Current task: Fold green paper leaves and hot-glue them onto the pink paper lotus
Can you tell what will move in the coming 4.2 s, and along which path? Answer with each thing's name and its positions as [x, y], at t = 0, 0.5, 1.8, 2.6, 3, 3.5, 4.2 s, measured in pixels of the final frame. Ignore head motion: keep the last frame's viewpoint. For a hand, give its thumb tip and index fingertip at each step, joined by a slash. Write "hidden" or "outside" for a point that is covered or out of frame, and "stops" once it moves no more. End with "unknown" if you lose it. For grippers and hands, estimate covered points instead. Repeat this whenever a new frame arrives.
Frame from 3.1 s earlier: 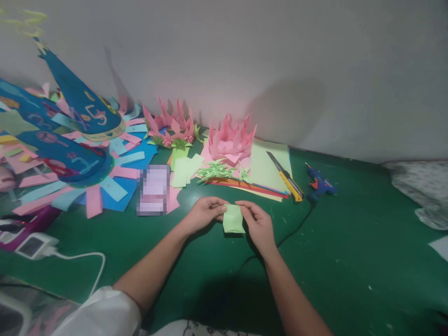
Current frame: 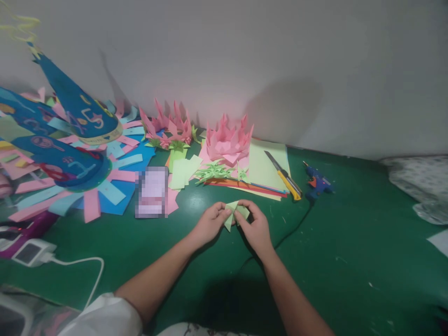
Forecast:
light green folded paper leaf: [234, 214] [232, 213] [237, 223] [229, 207] [230, 208] [230, 212] [233, 216]
left hand: [233, 209]/[230, 214] [232, 209]/[227, 214] [235, 217]/[228, 223] [230, 208]/[222, 201] [225, 206]/[227, 203] [226, 208]/[229, 205] [232, 215]/[235, 212]
right hand: [237, 211]/[236, 205] [236, 211]/[233, 208] [236, 211]/[237, 212] [230, 219]/[240, 196] [237, 213]/[235, 200] [237, 210]/[233, 206] [239, 208]/[238, 209]

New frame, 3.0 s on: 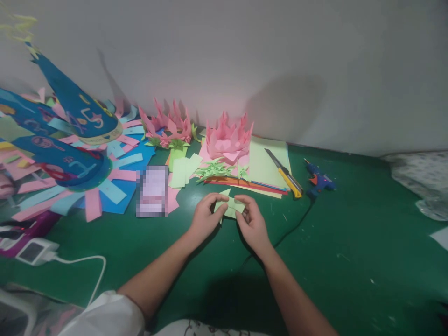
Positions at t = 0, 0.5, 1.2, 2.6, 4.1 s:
light green folded paper leaf: [230, 206] [231, 209] [233, 214] [232, 215] [226, 204]
left hand: [225, 204]/[228, 201] [226, 206]/[230, 203] [233, 213]/[235, 210] [229, 212]/[232, 211] [225, 200]/[225, 199]
right hand: [238, 211]/[236, 198] [238, 208]/[234, 204] [239, 206]/[239, 207] [238, 208]/[239, 209] [231, 213]/[234, 204]

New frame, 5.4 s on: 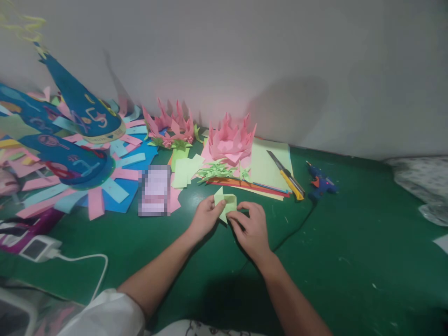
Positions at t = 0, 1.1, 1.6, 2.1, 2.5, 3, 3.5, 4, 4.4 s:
left hand: [228, 200]/[229, 201] [231, 205]/[228, 202] [229, 205]/[226, 199] [234, 210]/[228, 201] [239, 216]/[232, 199] [236, 213]/[224, 191] [234, 207]/[228, 195] [233, 204]/[228, 204] [229, 201]/[223, 201]
right hand: [234, 216]/[228, 216] [232, 215]/[230, 216] [245, 207]/[241, 203] [238, 209]/[236, 211] [239, 210]/[235, 207] [238, 210]/[234, 205] [233, 213]/[233, 217] [234, 213]/[240, 225] [231, 217]/[232, 218]

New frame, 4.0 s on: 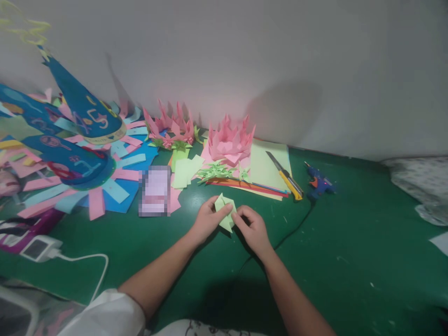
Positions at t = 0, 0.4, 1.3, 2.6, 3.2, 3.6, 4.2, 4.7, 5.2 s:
left hand: [232, 204]/[228, 204] [228, 201]/[222, 201] [226, 200]/[224, 202] [234, 207]/[227, 210] [227, 207]/[225, 207] [215, 210]/[227, 219] [219, 211]/[223, 214] [223, 217]/[233, 218] [229, 218]/[227, 222]
right hand: [234, 213]/[240, 224] [230, 217]/[231, 217] [234, 212]/[237, 222] [237, 210]/[236, 218] [239, 212]/[235, 211] [242, 223]/[233, 218] [245, 215]/[245, 218] [239, 222]/[234, 220] [239, 217]/[236, 221]

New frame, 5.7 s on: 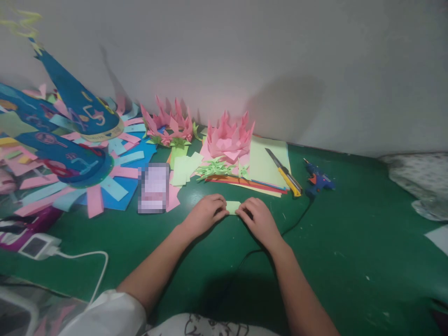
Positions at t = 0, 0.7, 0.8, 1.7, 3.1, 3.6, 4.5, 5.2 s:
left hand: [229, 212]/[225, 215] [226, 209]/[228, 211] [226, 208]/[230, 211] [220, 215]/[226, 219] [226, 209]/[228, 203] [227, 210]/[227, 208] [228, 208]/[228, 212] [226, 212]/[227, 216]
right hand: [238, 210]/[241, 215] [237, 209]/[241, 213] [237, 209]/[241, 213] [236, 208]/[241, 211] [237, 206]/[234, 201] [237, 206]/[232, 206] [240, 212]/[231, 210] [248, 221]/[239, 206]

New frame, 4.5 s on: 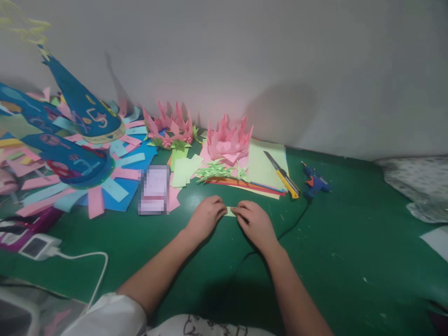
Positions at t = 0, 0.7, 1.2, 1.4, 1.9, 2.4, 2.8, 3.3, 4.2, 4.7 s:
light green folded paper leaf: [231, 211] [233, 212] [232, 212] [232, 209] [235, 204] [232, 200] [230, 202] [229, 199] [232, 202] [232, 203]
left hand: [227, 210]/[227, 214] [226, 213]/[226, 217] [229, 212]/[229, 215] [233, 217]/[232, 212] [231, 203]/[232, 204] [231, 199]/[229, 198] [228, 199]/[227, 200] [228, 196]/[225, 199] [229, 199]/[227, 203] [231, 201]/[228, 202]
right hand: [239, 213]/[230, 211] [247, 223]/[238, 207] [238, 215]/[231, 210] [238, 210]/[232, 209] [240, 202]/[234, 194] [235, 200]/[233, 189] [233, 202]/[232, 193] [232, 205]/[234, 187] [234, 202]/[235, 197] [233, 203]/[233, 199]

